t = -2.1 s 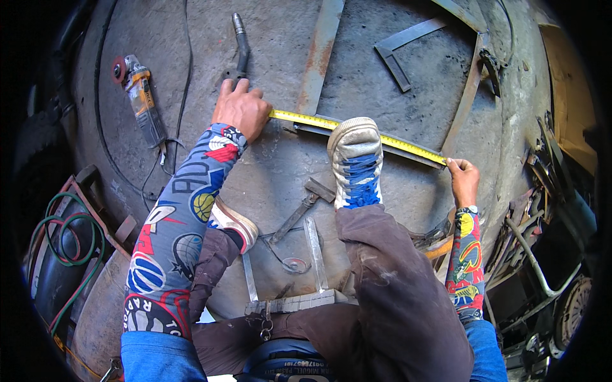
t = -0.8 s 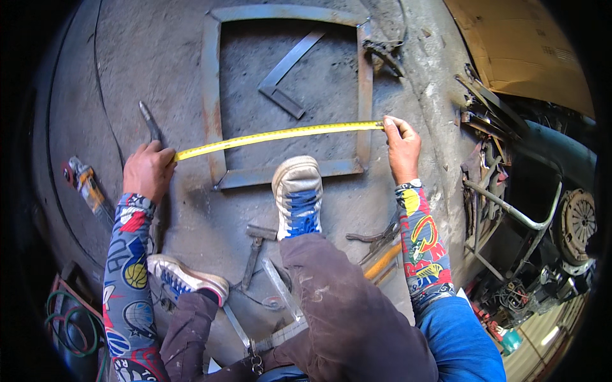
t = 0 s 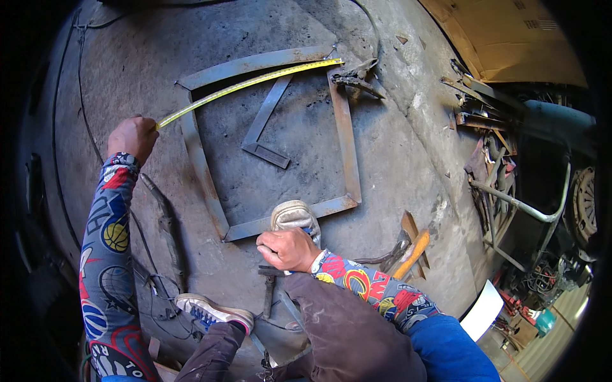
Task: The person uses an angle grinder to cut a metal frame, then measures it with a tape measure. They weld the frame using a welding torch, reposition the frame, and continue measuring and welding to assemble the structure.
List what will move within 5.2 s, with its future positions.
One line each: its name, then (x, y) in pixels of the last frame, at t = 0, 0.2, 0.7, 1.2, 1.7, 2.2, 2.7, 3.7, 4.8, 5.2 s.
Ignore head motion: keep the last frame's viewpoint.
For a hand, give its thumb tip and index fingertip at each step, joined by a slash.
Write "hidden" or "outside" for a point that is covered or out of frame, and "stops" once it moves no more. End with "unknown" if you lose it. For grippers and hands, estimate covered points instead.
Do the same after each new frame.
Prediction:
yellow tape measure: (239, 87) (241, 84) (233, 81) (230, 78) (231, 77) (231, 76) (231, 77) (231, 77) (147, 324) (151, 375)
left hand: (155, 133)/(152, 131) (157, 129)/(154, 126) (156, 113)/(156, 112) (159, 108)/(158, 106) (159, 108)/(160, 104) (159, 108)/(158, 103) (159, 106)/(158, 103) (156, 111)/(155, 110) (146, 381)/outside (132, 364)/(124, 355)
right hand: (262, 249)/(264, 244) (263, 249)/(265, 245) (268, 249)/(268, 244) (270, 249)/(270, 245) (271, 249)/(271, 246) (272, 250)/(272, 246) (272, 250)/(272, 245) (272, 249)/(271, 244) (306, 246)/(309, 234) (337, 302)/(338, 294)

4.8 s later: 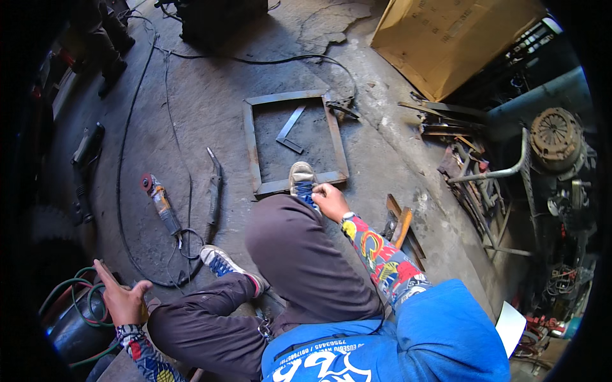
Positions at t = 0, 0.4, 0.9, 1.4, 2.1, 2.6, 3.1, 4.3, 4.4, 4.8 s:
yellow tape measure: (176, 230) (148, 299) (144, 289) (147, 282) (155, 279) (161, 280) (170, 268) (263, 245) (264, 251) (264, 240)
left hand: (142, 280)/(95, 256) (137, 266)/(130, 265) (125, 256)/(131, 260) (132, 251)/(136, 257) (152, 243)/(152, 246) (165, 243)/(161, 243) (177, 243)/(171, 236) (263, 234)/(256, 233) (262, 238)/(255, 238) (240, 222)/(233, 224)
right hand: (312, 196)/(314, 193) (338, 268)/(340, 264) (269, 236)/(265, 225) (210, 305)/(205, 298) (241, 285)/(238, 271) (297, 250)/(297, 235) (298, 249)/(297, 233) (272, 182)/(273, 170) (259, 202)/(256, 186) (253, 221)/(251, 204)

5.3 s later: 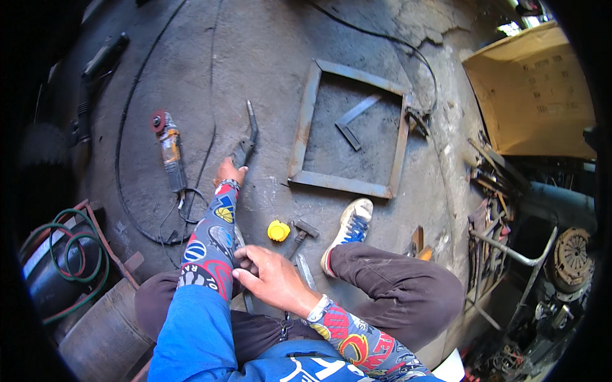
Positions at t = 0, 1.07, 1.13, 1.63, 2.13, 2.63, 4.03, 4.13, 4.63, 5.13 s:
black welding torch: (243, 151) (283, 222) (282, 217) (281, 206) (282, 205) stops
left hand: (244, 169)/(229, 162) (272, 228)/(270, 219) (272, 225)/(269, 217) (264, 216)/(260, 210) (265, 217)/(257, 213) (264, 217)/(254, 215) (269, 213)/(261, 214) stops
right hand: (238, 267)/(241, 251) (252, 243)/(264, 229) (255, 234)/(267, 226) (250, 228)/(265, 216) (254, 228)/(275, 215) (252, 232)/(274, 214) (254, 233)/(280, 215) stops

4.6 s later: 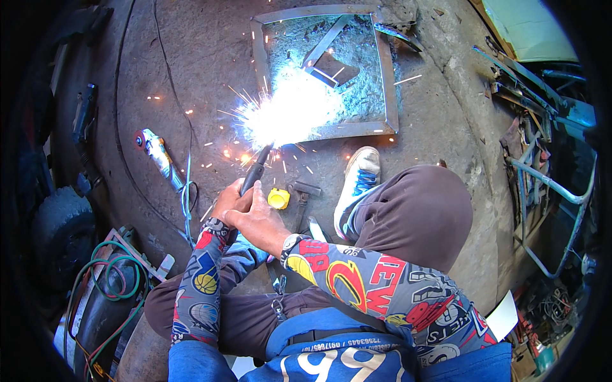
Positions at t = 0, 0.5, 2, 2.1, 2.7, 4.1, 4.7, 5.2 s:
black welding torch: (253, 175) (253, 176) (202, 63) (207, 58) (237, 37) (239, 36) (239, 36) (202, 56)
left hand: (256, 186)/(251, 186) (256, 186)/(249, 187) (208, 80)/(209, 93) (212, 73)/(212, 87) (238, 53)/(238, 68) (237, 56)/(236, 72) (236, 56)/(236, 71) (200, 73)/(205, 87)
right hand: (227, 215)/(265, 188) (226, 215)/(263, 188) (210, 111)/(215, 98) (210, 108)/(217, 92) (219, 103)/(235, 86) (214, 107)/(231, 90) (212, 108)/(228, 93) (205, 119)/(212, 108)

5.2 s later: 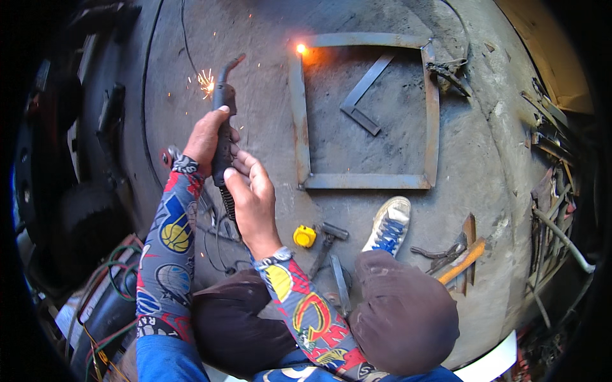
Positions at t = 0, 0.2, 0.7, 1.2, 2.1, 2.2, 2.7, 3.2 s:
black welding torch: (224, 103) (203, 172) (252, 247) (291, 242) (258, 220) (250, 208) (237, 149) (242, 158)
left hand: (226, 109)/(231, 123) (214, 178)/(219, 178) (271, 239)/(285, 237) (313, 236)/(325, 229) (288, 222)/(265, 202) (281, 210)/(252, 189) (260, 168)/(231, 143) (238, 219)/(247, 228)
right hand: (230, 171)/(238, 153) (226, 188)/(237, 179) (258, 254)/(277, 224) (304, 276)/(320, 243) (282, 328)/(267, 297) (282, 322)/(266, 290) (245, 300)/(230, 271) (287, 315)/(296, 288)

